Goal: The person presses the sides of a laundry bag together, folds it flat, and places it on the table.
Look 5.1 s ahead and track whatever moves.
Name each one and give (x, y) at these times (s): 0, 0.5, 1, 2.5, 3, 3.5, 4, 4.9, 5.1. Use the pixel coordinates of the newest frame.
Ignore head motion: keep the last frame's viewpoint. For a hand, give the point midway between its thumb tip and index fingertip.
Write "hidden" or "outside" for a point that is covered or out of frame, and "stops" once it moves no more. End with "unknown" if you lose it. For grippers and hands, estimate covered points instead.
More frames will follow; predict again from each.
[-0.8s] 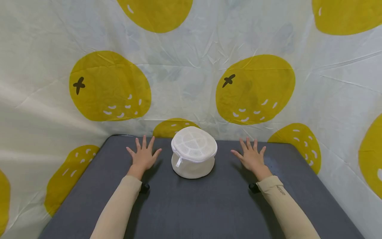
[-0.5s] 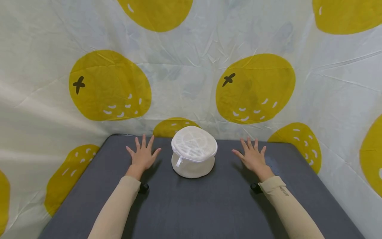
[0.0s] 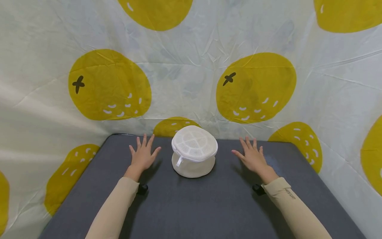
left hand: (160, 142) (162, 142) (166, 140) (175, 141) (177, 142) (176, 144) (176, 146) (175, 149) (175, 150)
right hand: (240, 145) (237, 146) (233, 149) (218, 145) (217, 145) (215, 146) (214, 148) (213, 151) (212, 152)

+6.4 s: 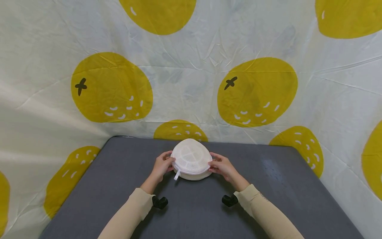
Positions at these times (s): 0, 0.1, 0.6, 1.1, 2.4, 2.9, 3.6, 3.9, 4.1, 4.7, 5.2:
left hand: (177, 156) (177, 156) (177, 157) (179, 157) (181, 160) (181, 161) (181, 161) (181, 160) (181, 160) (182, 159) (192, 162)
right hand: (213, 159) (213, 159) (213, 161) (213, 163) (213, 164) (213, 165) (213, 164) (211, 163) (211, 164) (209, 162) (200, 161)

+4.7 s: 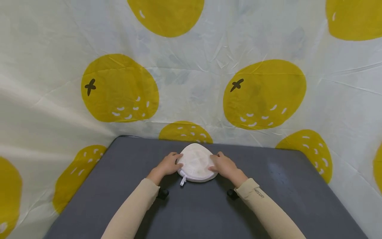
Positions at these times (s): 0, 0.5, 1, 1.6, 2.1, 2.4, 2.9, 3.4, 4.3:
left hand: (186, 160) (197, 163) (199, 165) unknown
right hand: (213, 164) (205, 163) (200, 163) (200, 164) unknown

